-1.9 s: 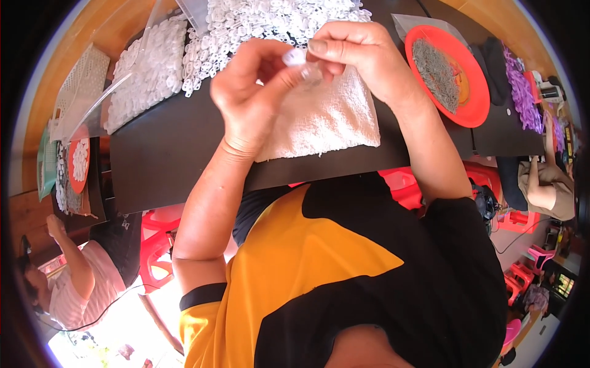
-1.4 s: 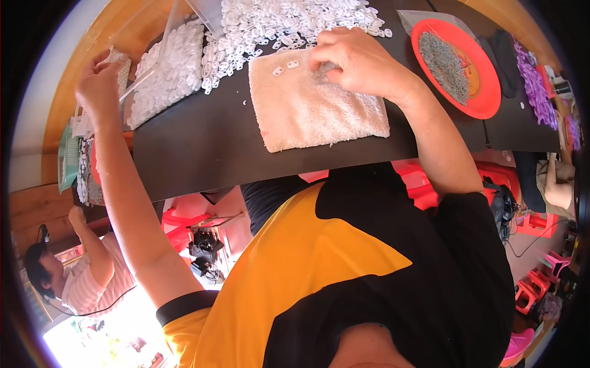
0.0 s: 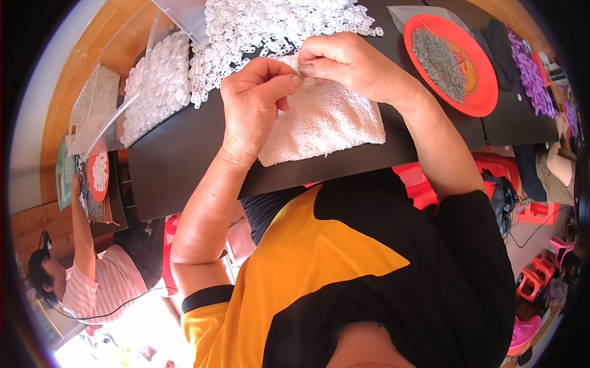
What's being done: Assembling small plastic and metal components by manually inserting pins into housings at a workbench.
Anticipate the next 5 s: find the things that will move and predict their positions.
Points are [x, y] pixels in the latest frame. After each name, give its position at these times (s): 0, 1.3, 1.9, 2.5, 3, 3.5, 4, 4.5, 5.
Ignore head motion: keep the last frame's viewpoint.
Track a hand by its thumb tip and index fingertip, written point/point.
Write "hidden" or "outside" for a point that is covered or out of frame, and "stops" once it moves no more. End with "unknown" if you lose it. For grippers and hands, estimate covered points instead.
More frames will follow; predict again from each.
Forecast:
small white plastic housing half: [301, 74] hidden hidden [295, 58] [295, 60] [293, 68] [293, 58] stops
small white plastic housing half: [274, 76] [274, 76] [284, 55] [286, 61] [285, 61] [283, 67] hidden hidden hidden
left hand: [298, 79]/[294, 79] [269, 65]/[271, 70] [282, 59]/[282, 62] [282, 64]/[287, 64] [283, 64]/[286, 67] [283, 68]/[284, 72] [277, 62]/[282, 60] [282, 67]/[279, 56] [278, 62]/[280, 60]
right hand: [305, 69]/[310, 71] [305, 63]/[303, 61] [310, 48]/[308, 49] [304, 55]/[305, 55] [307, 61]/[301, 55] [306, 68]/[298, 63] [309, 56]/[301, 52] [305, 61]/[299, 57] [302, 55]/[300, 53]

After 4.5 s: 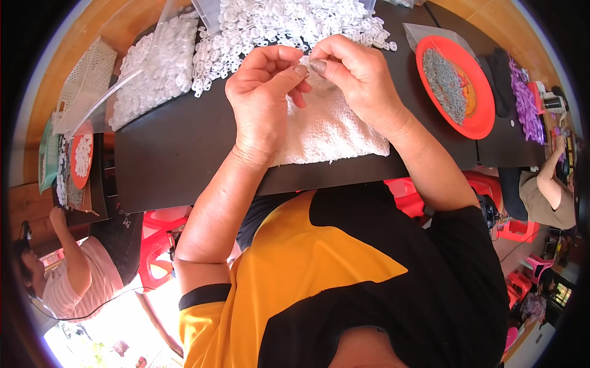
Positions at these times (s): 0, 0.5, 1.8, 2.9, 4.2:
left hand: [300, 67]/[299, 54] [295, 61]/[297, 59] [300, 66]/[300, 65] [301, 74]/[300, 71] [301, 72]/[297, 70]
right hand: [324, 64]/[319, 59] [321, 57]/[320, 55] [324, 64]/[317, 59] [317, 72]/[316, 71] [313, 72]/[311, 72]

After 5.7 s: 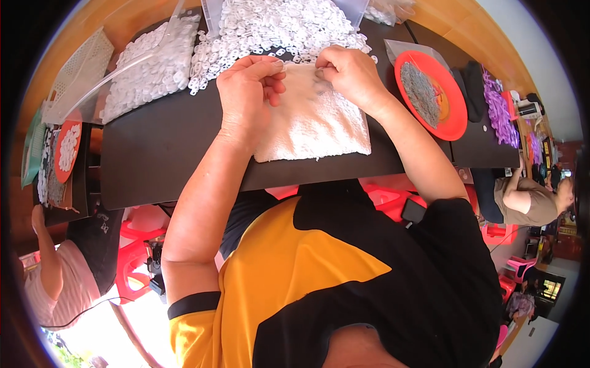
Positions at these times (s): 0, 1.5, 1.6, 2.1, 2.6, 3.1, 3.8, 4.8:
small white plastic housing half: hidden [316, 65] [314, 65] [306, 69] [315, 75] [313, 76] [312, 84] [304, 88]
small white plastic housing half: [282, 63] [298, 72] [297, 72] [297, 74] [317, 82] [316, 83] [315, 90] [306, 92]
left hand: [277, 65]/[276, 64] [295, 72]/[292, 70] [294, 71]/[291, 70] [294, 74]/[291, 73] [321, 87]/[316, 68] [321, 90]/[312, 70] [324, 99]/[318, 79] [328, 103]/[314, 84]
right hand: [322, 71]/[322, 67] [324, 64]/[317, 70] [322, 63]/[314, 69] [313, 67]/[312, 75] [324, 70]/[323, 81] [321, 72]/[321, 86] [321, 77]/[316, 91] [314, 81]/[314, 94]

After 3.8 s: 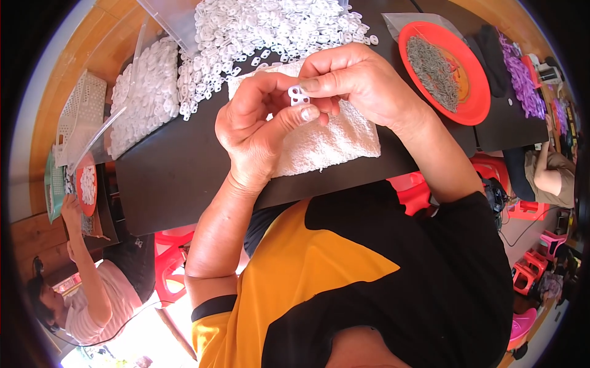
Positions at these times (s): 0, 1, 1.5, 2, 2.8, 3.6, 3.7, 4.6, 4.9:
small white plastic housing half: [300, 98] [289, 104] [296, 92] hidden hidden hidden hidden hidden hidden
small white plastic housing half: hidden hidden hidden [259, 89] [259, 89] [259, 89] [260, 88] [292, 70] [287, 70]
left hand: [311, 108]/[298, 86] [316, 111]/[296, 92] [307, 101]/[293, 79] [84, 90]/[82, 92] unknown
right hand: [303, 82]/[304, 97] [295, 89]/[300, 103] [303, 74]/[301, 89] [334, 53]/[329, 54] [301, 79]/[298, 86] [328, 36]/[326, 41] [327, 35]/[325, 39] [302, 66]/[292, 55] [292, 64]/[280, 57]

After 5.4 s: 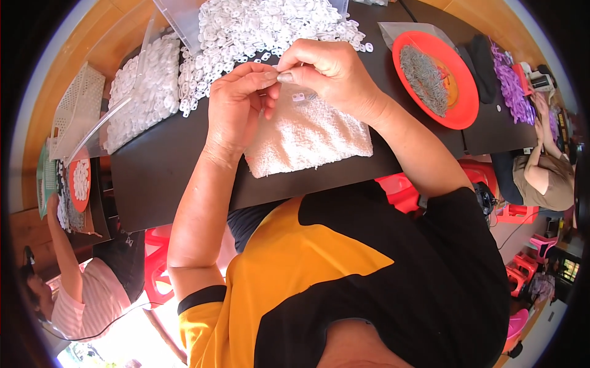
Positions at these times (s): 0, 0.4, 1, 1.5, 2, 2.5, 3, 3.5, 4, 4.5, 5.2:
small white plastic housing half: [277, 74] [292, 60] [282, 66] [284, 65] [285, 67] [286, 69] [285, 72] hidden hidden hidden hidden
small white plastic housing half: [298, 97] [292, 89] [282, 76] [277, 69] [278, 69] [278, 69] [279, 73] [276, 69] [277, 73] stops
left hand: [270, 72]/[277, 73] [293, 101]/[291, 96] [286, 82]/[279, 78] [273, 71]/[277, 72] [275, 73]/[277, 71] [274, 73]/[277, 73] [276, 76]/[278, 76] [271, 75]/[273, 74] [274, 76]/[276, 76] [277, 80]/[277, 83] [278, 77]/[276, 81]
right hand: [290, 73]/[286, 69] [303, 60]/[299, 56] [291, 72]/[289, 68] [292, 65]/[289, 64] [294, 68]/[292, 63] [299, 70]/[292, 64] [296, 76]/[290, 70] [297, 73]/[289, 69] [298, 77]/[289, 72] [296, 81]/[289, 78] [343, 39]/[334, 37]

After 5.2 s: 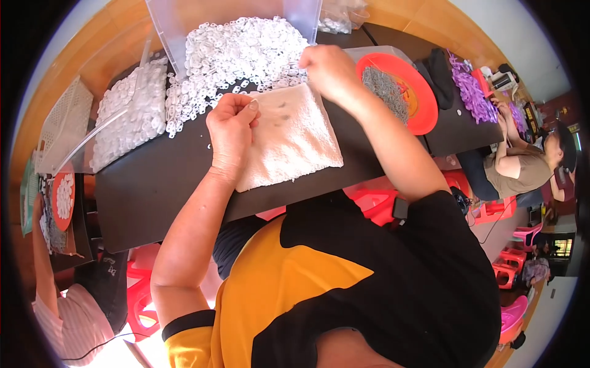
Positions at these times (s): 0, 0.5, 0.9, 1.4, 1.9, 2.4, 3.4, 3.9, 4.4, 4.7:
small white plastic housing half: [254, 102] [257, 107] [257, 106] [257, 104] [258, 103] [262, 106] [267, 102] [259, 97] [256, 97] [253, 94]
small white plastic housing half: hidden hidden hidden hidden hidden hidden [258, 61] [295, 92] [293, 94] [291, 98]
left hand: [257, 101]/[255, 105] [259, 106]/[257, 109] [249, 108]/[250, 107] [258, 105]/[257, 105] [259, 106]/[257, 106] [264, 109]/[261, 110] [265, 106]/[263, 107] [257, 99]/[256, 100] [255, 99]/[253, 100] [250, 94]/[248, 95]
right hand: [313, 66]/[306, 64] [331, 60]/[322, 56] [295, 65]/[295, 67] [304, 79]/[303, 72] [289, 54]/[285, 48] [268, 71]/[262, 67] [264, 63]/[261, 60] [304, 82]/[294, 81] [299, 90]/[298, 89] [298, 92]/[295, 89]

